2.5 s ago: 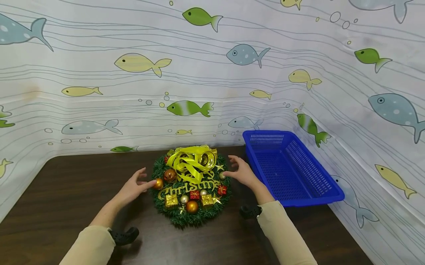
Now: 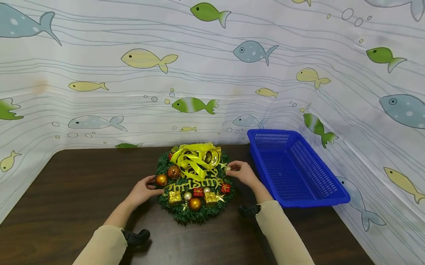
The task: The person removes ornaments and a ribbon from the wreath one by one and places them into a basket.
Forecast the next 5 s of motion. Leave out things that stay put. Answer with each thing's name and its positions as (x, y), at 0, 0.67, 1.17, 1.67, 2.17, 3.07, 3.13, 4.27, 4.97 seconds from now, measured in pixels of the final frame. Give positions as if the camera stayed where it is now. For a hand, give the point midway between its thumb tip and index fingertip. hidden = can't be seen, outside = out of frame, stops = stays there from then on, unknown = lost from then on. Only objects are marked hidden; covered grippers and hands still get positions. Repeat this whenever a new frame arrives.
small gold ball ornament: (227, 169) (229, 161) (233, 154) (246, 144) (263, 141) (279, 152) (278, 155) hidden (264, 162)
right hand: (223, 171) (225, 162) (230, 154) (243, 143) (259, 141) (277, 152) (277, 152) (234, 152) (212, 174)

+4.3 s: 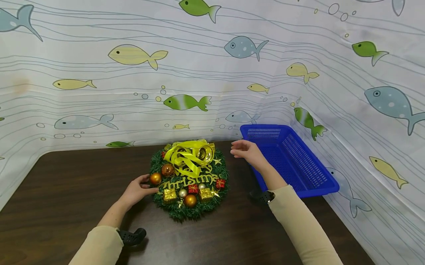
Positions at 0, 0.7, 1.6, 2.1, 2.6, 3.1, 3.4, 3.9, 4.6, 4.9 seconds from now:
small gold ball ornament: (201, 187) (201, 187) (201, 187) (201, 187) (201, 186) (201, 184) (202, 181) (206, 175) (220, 157) (233, 147)
right hand: (228, 148) (206, 171) (198, 183) (196, 186) (196, 185) (197, 183) (198, 180) (204, 172) (219, 155) (232, 144)

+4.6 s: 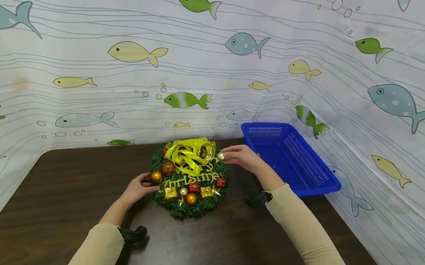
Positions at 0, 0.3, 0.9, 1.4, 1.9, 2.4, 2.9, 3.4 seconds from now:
small gold ball ornament: (221, 156) (233, 146) (260, 135) (272, 138) (275, 144) (264, 165) stops
right hand: (219, 154) (233, 143) (261, 133) (273, 137) (276, 143) (279, 143) (268, 140) (243, 143)

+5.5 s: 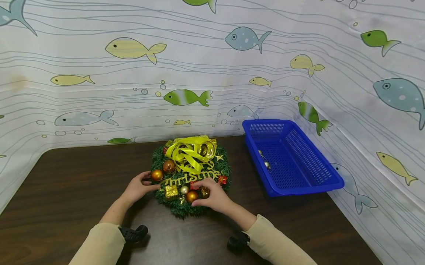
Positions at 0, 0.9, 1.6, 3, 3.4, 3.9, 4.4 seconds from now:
orange ball ornament: (192, 197) (191, 196) (196, 183) (215, 161) (224, 156) (249, 147) (268, 143)
right hand: (187, 197) (186, 199) (192, 184) (212, 161) (223, 156) (249, 145) (266, 141)

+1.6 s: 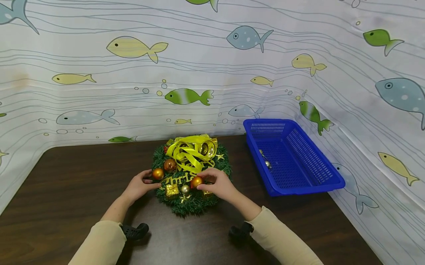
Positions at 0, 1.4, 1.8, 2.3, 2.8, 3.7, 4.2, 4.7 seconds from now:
orange ball ornament: (197, 182) (216, 161) (225, 156) (250, 147) (269, 142) (285, 146) (276, 176) (276, 176)
right hand: (193, 183) (213, 161) (224, 155) (250, 145) (267, 140) (285, 143) (283, 142) (260, 141)

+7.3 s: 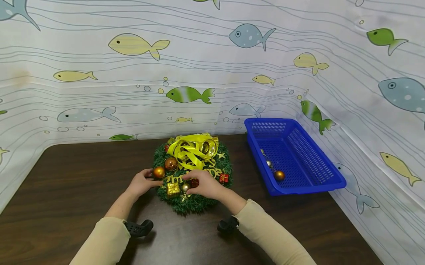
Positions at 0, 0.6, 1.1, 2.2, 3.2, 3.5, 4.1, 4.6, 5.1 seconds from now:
small gold ball ornament: (185, 188) (185, 188) (186, 184) (196, 168) (221, 152) (231, 148) (253, 142) (273, 146) (279, 152)
right hand: (179, 187) (179, 190) (180, 186) (191, 170) (216, 153) (226, 148) (249, 142) (268, 145) (275, 152)

